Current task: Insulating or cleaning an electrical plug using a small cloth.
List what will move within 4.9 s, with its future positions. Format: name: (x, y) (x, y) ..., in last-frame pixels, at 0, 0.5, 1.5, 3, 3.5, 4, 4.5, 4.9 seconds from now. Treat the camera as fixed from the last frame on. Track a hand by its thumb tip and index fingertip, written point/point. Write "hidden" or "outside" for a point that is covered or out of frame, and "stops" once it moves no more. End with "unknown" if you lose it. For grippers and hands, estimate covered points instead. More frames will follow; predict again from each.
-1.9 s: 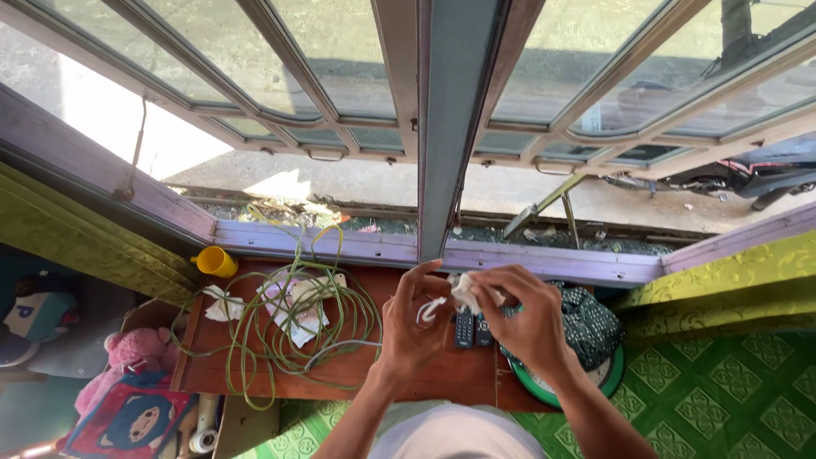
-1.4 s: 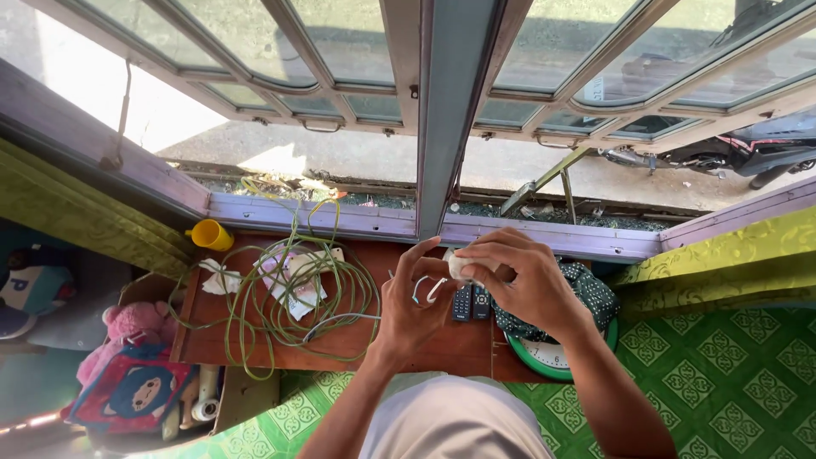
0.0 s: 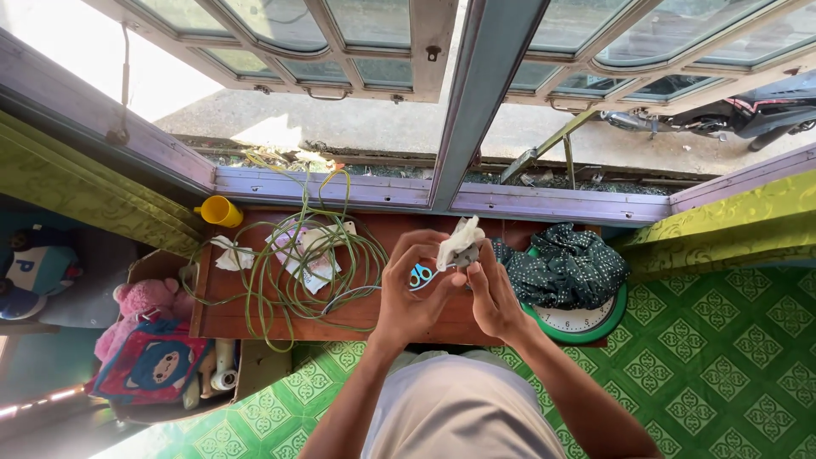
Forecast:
small white cloth: (458, 242) (440, 246) (424, 239) (423, 265) (429, 271) (433, 249) (429, 272) (442, 273)
grey electrical plug with cord: (465, 256) (455, 260) (453, 258) (463, 249) (470, 248) (448, 260) (447, 278) (459, 280)
left hand: (460, 274)/(446, 255) (433, 268)/(436, 249) (415, 257)/(426, 242) (421, 263)/(426, 260) (423, 268)/(423, 260) (408, 260)/(425, 252) (430, 278)/(433, 259) (448, 282)/(448, 267)
right hand: (472, 264)/(462, 250) (461, 266)/(444, 255) (452, 270)/(449, 274) (444, 274)/(449, 271) (449, 270)/(449, 270) (452, 275)/(443, 288) (449, 286)/(444, 285) (455, 292)/(455, 284)

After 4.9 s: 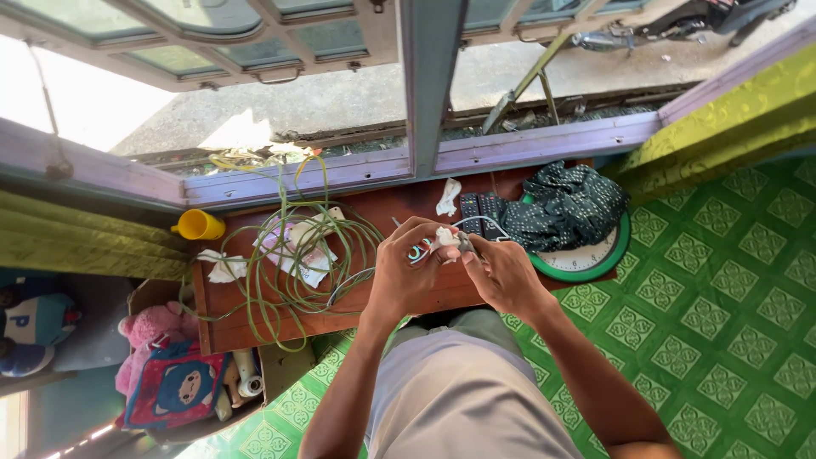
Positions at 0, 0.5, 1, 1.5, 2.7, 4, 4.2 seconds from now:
small white cloth: (445, 238) (491, 231) (494, 218) (492, 193) (485, 186) (471, 201) (457, 210)
grey electrical plug with cord: (463, 242) (492, 246) (512, 230) (525, 205) (493, 172) (490, 179) (477, 189)
left hand: (452, 247)/(450, 231) (481, 242)/(492, 222) (492, 226)/(494, 208) (494, 202)/(493, 185) (509, 189)/(499, 173) (471, 204)/(463, 190) (457, 215)/(450, 205)
right hand: (462, 255)/(460, 247) (497, 257)/(487, 258) (522, 239)/(507, 244) (535, 213)/(520, 217) (508, 193)/(509, 184) (492, 198)/(485, 162) (489, 201)/(481, 164)

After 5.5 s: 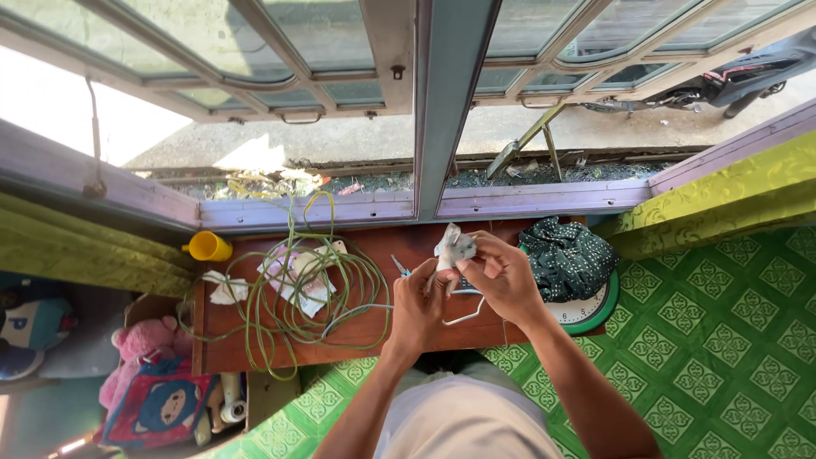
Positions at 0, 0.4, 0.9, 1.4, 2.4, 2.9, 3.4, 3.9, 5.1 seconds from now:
small white cloth: (444, 254) (444, 262) (456, 253) (460, 250) (458, 259) (457, 266) (470, 256) (472, 263) (483, 278)
grey electrical plug with cord: (462, 246) (459, 252) (473, 241) (478, 243) (482, 247) (479, 249) (534, 183) (570, 199) (590, 220)
left hand: (452, 269)/(439, 288) (444, 271)/(433, 280) (461, 266)/(455, 276) (470, 261)/(457, 269) (466, 267)/(458, 283) (469, 263)/(462, 280) (480, 259)/(464, 275) (485, 268)/(470, 281) (492, 274)/(483, 288)
right hand: (459, 264)/(450, 251) (453, 268)/(456, 249) (466, 259)/(464, 247) (471, 258)/(478, 232) (473, 263)/(476, 244) (473, 264)/(463, 256) (491, 236)/(482, 221) (504, 238)/(514, 224) (522, 227)/(529, 222)

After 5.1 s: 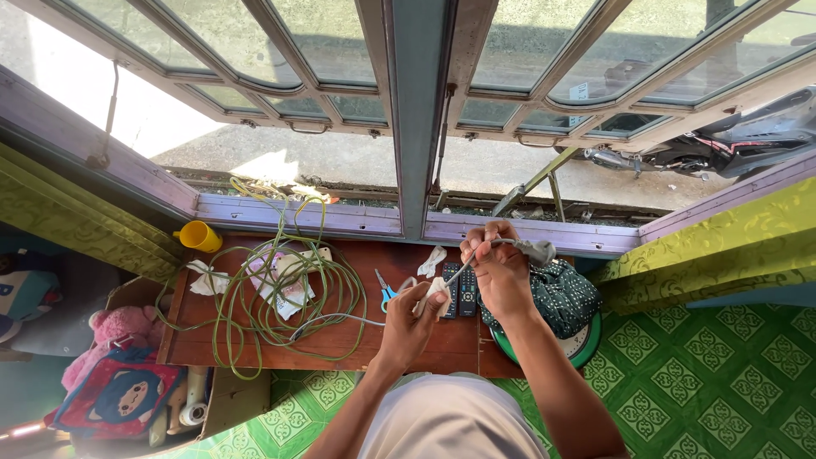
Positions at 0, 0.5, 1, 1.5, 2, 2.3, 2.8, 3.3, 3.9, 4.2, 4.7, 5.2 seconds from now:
small white cloth: (436, 295) (427, 275) (421, 276) (403, 278) (386, 288) (387, 287) (372, 296) (373, 300) (367, 311) (371, 310) (382, 311) (390, 306)
grey electrical plug with cord: (539, 251) (510, 283) (492, 257) (498, 264) (554, 280) (490, 283) (344, 265) (427, 308) (400, 304) (401, 307) (410, 306) (416, 304)
left hand: (443, 291)/(436, 305) (438, 284)/(427, 297) (426, 283)/(413, 294) (410, 286)/(400, 283) (389, 296)/(387, 290) (388, 291)/(386, 282) (377, 294)/(373, 311) (371, 306)/(370, 290) (376, 314)/(381, 300) (381, 317)/(385, 304) (393, 317)/(396, 304) (406, 308)/(403, 302)
right hand: (475, 249)/(484, 245) (445, 265)/(438, 260) (444, 265)/(441, 259) (432, 263)/(433, 260) (503, 237)/(503, 234) (466, 257)/(457, 249) (421, 292)/(427, 268) (405, 296)/(409, 299) (408, 306)/(408, 302) (408, 307)/(408, 305) (415, 309)/(417, 307) (419, 303)/(422, 302)

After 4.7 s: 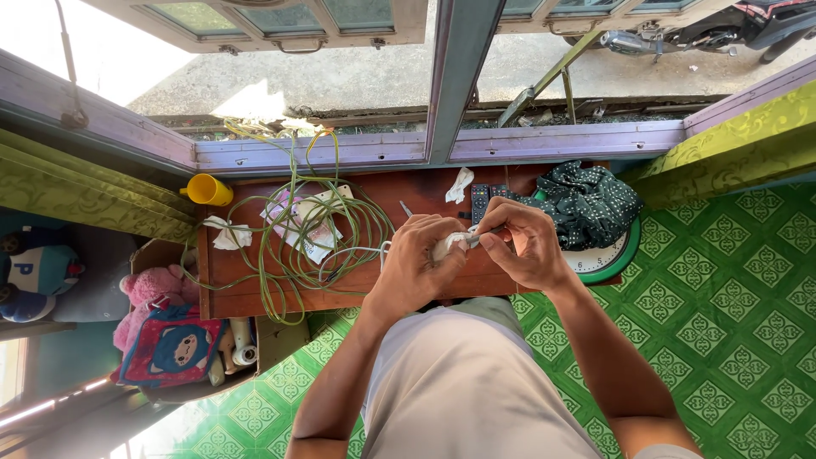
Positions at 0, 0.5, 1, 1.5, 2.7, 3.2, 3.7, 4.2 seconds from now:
small white cloth: (450, 245) (457, 239) (442, 222) (450, 223) (458, 244) (471, 254) (441, 241) (453, 247)
grey electrical plug with cord: (474, 236) (482, 233) (551, 227) (506, 230) (487, 238) (537, 234) (593, 229) hidden
left hand: (464, 249)/(462, 236) (477, 238)/(469, 232) (442, 215)/(440, 217) (441, 226)/(452, 216) (451, 238)/(458, 236) (469, 253)/(467, 251) (439, 242)/(442, 237) (457, 242)/(465, 214)
right hand: (481, 238)/(482, 236) (486, 232)/(487, 230) (530, 174)/(531, 175) (496, 191)/(497, 189) (488, 220)/(500, 230) (472, 251)/(489, 263) (513, 228)/(513, 250) (467, 226)/(476, 241)

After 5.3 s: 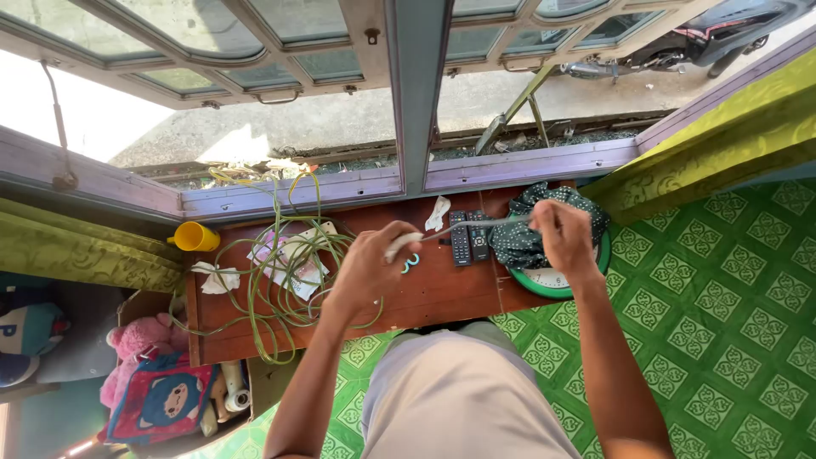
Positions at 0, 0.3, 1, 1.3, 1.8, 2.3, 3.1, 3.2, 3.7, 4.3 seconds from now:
small white cloth: (402, 245) (444, 237) (467, 234) (456, 222) (485, 205) (499, 216) (492, 214) (486, 217) (490, 227) (461, 218)
grey electrical plug with cord: (523, 219) (557, 218) (561, 220) hidden hidden hidden hidden (558, 198) (545, 198) (530, 198)
left hand: (420, 244)/(417, 234) (456, 246)/(460, 219) (484, 237)/(474, 225) (472, 224)/(464, 216) (489, 210)/(484, 193) (502, 221)/(499, 195) (483, 239)/(466, 223) (480, 237)/(463, 226) (457, 223)/(451, 224) (435, 213)/(429, 214)
right hand: (539, 203)/(533, 222) (492, 222)/(486, 224) (482, 228)/(488, 229) (488, 217)/(484, 212) (494, 209)/(497, 216) (515, 188)/(517, 208) (492, 208)/(493, 186) (490, 214)/(484, 206) (492, 218)/(488, 218) (468, 215)/(465, 212)

